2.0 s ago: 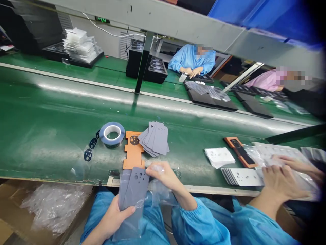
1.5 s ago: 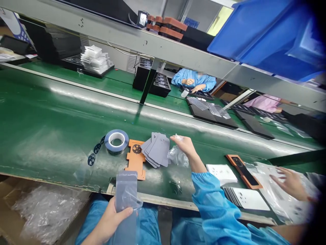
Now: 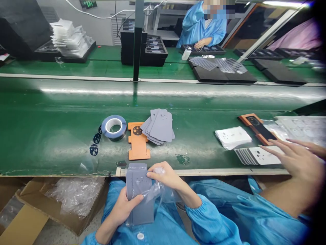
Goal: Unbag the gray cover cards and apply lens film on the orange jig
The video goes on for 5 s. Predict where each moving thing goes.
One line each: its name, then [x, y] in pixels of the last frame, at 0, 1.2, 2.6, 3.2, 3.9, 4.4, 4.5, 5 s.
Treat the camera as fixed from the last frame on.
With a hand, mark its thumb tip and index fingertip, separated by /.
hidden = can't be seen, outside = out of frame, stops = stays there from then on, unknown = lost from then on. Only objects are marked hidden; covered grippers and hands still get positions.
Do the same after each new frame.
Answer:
bunch of empty clear plastic bags: [166, 190] [161, 186] [173, 149] [158, 175] [157, 183] [177, 129] [178, 128] [164, 185]
bundle of bagged gray cover cards: [139, 195] [136, 187] [138, 186] [136, 181] [140, 196] [139, 197] [139, 196] [140, 199]
gray cover card: [143, 197] [158, 127] hidden hidden hidden hidden hidden hidden
gray cover card: hidden [137, 189] [154, 145] [159, 127] [159, 127] hidden hidden hidden
gray cover card: hidden hidden hidden [136, 184] [140, 198] [160, 128] [160, 128] [157, 128]
left hand: [143, 194]/[140, 185] [134, 178]/[141, 175] [143, 189]/[144, 180] [142, 185]/[141, 173] [143, 193]/[144, 186] [142, 192]/[144, 182] [141, 192]/[144, 182] [143, 189]/[147, 187]
right hand: [146, 175]/[148, 177] [152, 171]/[155, 173] [160, 129]/[163, 132] [146, 167]/[148, 162] [145, 164]/[147, 169] [172, 113]/[176, 117] [171, 111]/[176, 114] [152, 169]/[153, 171]

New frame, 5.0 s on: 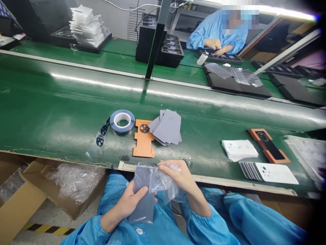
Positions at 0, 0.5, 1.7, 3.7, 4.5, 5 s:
bunch of empty clear plastic bags: [169, 185] [166, 192] [194, 126] [175, 170] [202, 142] [120, 202]
gray cover card: [143, 195] [145, 198] [168, 129] [171, 126] hidden hidden
gray cover card: hidden hidden [144, 189] [148, 167] [168, 126] [168, 126]
left hand: [148, 186]/[150, 185] [151, 195]/[150, 188] [149, 186]/[149, 181] [136, 158]/[141, 161] [127, 157]/[123, 168] [117, 181]/[122, 183]
right hand: [158, 168]/[158, 170] [155, 179]/[149, 176] [179, 116]/[184, 117] [173, 147]/[174, 156] [199, 121]/[198, 128] [123, 200]/[115, 185]

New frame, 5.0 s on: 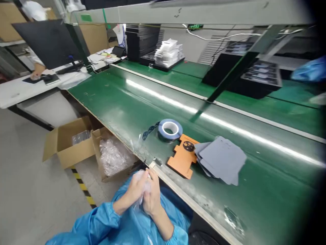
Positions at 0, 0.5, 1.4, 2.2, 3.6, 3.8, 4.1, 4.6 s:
stack of gray cover cards: [221, 160] [221, 160] [221, 160] [219, 160] [234, 188] [238, 194] [228, 194] [226, 206]
bunch of empty clear plastic bags: [142, 191] [115, 156] [109, 154] hidden hidden hidden hidden hidden
left hand: [148, 172]/[149, 178] [114, 145]/[112, 144] [104, 138]/[106, 139] [256, 161]/[234, 155] unknown
right hand: [145, 190]/[143, 174] [120, 159]/[122, 151] [121, 168]/[120, 162] outside unknown

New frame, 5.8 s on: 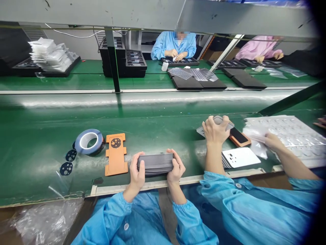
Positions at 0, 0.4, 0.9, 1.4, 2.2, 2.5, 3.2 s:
left hand: [142, 161]/[143, 153] [147, 168]/[139, 153] [143, 161]/[140, 151] [143, 159]/[142, 152] [144, 159]/[141, 152] [142, 157]/[144, 155] [139, 158]/[140, 152]
right hand: [173, 160]/[171, 151] [173, 162]/[174, 151] [175, 161]/[175, 151] [183, 163]/[171, 154] [186, 166]/[174, 152] [182, 160]/[171, 148] [172, 157]/[166, 146]

